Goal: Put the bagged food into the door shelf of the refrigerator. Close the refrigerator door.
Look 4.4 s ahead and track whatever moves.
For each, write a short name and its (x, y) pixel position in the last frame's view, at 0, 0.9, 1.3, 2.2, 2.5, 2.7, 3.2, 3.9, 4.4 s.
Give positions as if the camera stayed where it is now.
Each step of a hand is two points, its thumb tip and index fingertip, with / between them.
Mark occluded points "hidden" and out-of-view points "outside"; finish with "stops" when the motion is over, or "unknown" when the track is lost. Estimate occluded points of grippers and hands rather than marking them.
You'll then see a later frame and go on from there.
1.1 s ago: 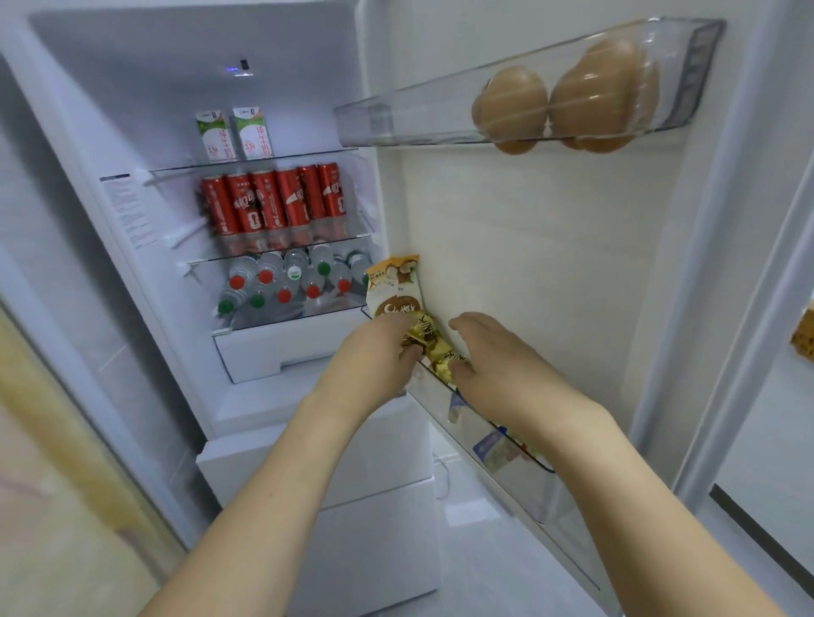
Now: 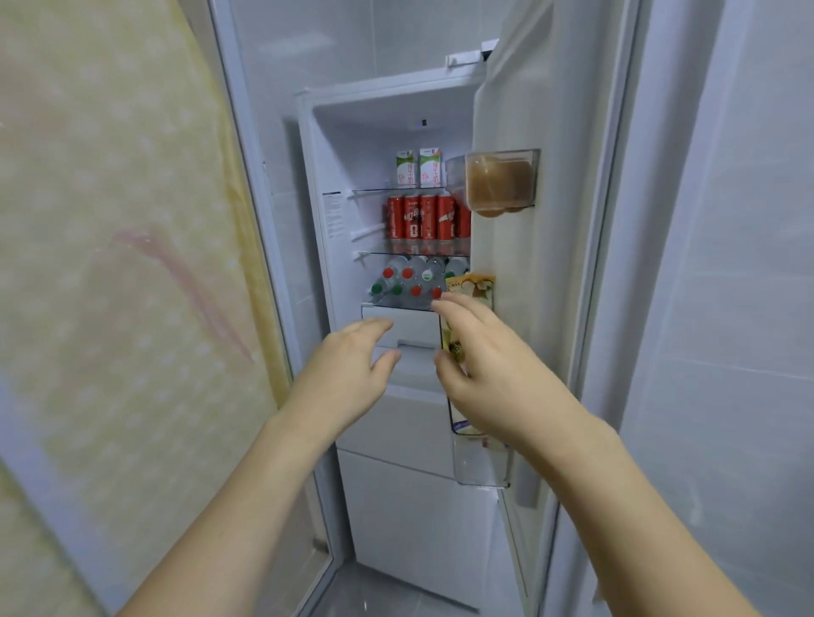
white refrigerator door: (541, 286) (541, 286) (523, 271) (410, 252) (401, 243) (396, 235) (393, 227) (411, 223) (426, 218)
left hand: (395, 346)/(388, 314) (690, 312)/(605, 209) (633, 300)/(545, 210) (320, 298)/(307, 236) (305, 284)/(266, 233) (300, 271)/(251, 231) (304, 235)/(257, 210) (319, 221)/(289, 200) (329, 218)/(309, 204)
right hand: (438, 344)/(431, 293) (686, 259)/(669, 214) (601, 277)/(602, 227) (361, 259)/(366, 215) (339, 253)/(341, 209) (329, 246)/(331, 204) (332, 223)/(337, 189) (345, 215)/(345, 191) (357, 217)/(356, 191)

